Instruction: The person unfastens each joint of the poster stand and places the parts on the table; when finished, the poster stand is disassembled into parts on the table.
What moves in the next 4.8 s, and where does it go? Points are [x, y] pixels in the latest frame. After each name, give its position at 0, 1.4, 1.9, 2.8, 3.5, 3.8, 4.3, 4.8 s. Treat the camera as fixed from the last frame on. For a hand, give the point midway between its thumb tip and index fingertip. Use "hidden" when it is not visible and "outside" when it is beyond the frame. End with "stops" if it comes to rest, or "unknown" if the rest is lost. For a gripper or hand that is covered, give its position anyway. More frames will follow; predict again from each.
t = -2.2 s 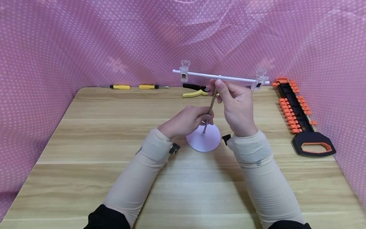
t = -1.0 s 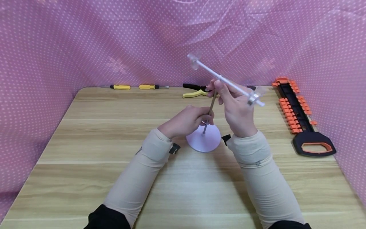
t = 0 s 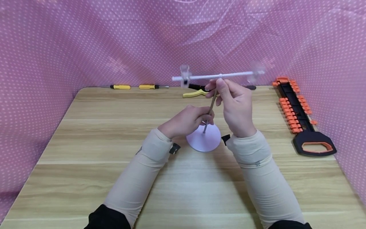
white crossbar with two clear clips: [221, 76] [259, 68] [237, 87] [222, 110] [222, 113] [222, 114] [223, 116] [223, 117]
right hand: [209, 83] [247, 69] [233, 89] [221, 109] [220, 113] [221, 114] [222, 115] [223, 116]

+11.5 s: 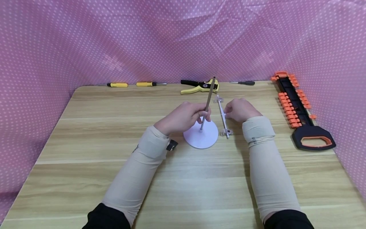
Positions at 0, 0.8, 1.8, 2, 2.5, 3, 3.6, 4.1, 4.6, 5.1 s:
left hand: [205, 115] [205, 115] [205, 115] [205, 115] [205, 115] [206, 115] [205, 116] [202, 126] [196, 130] [196, 131]
right hand: [222, 115] [222, 114] [216, 82] [215, 82] [210, 87] [208, 90] stops

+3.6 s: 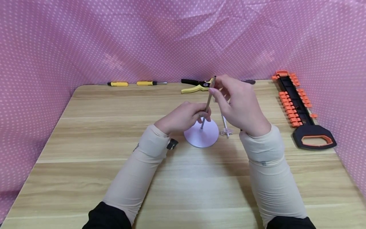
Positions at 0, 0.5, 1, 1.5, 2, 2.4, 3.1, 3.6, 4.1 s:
left hand: [206, 115] [202, 125] [196, 129] stops

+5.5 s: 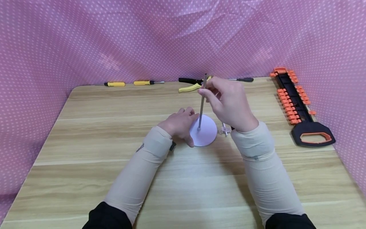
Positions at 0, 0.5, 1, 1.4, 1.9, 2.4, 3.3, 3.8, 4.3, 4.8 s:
metal stand rod: [202, 101] [201, 101] [202, 99] [202, 99] [203, 99] [204, 98] [207, 94] [208, 94] [210, 96] [213, 96]
right hand: [198, 91] [196, 91] [199, 89] [199, 89] [198, 92] [199, 90] [201, 85] [202, 83] [205, 78] [211, 72]

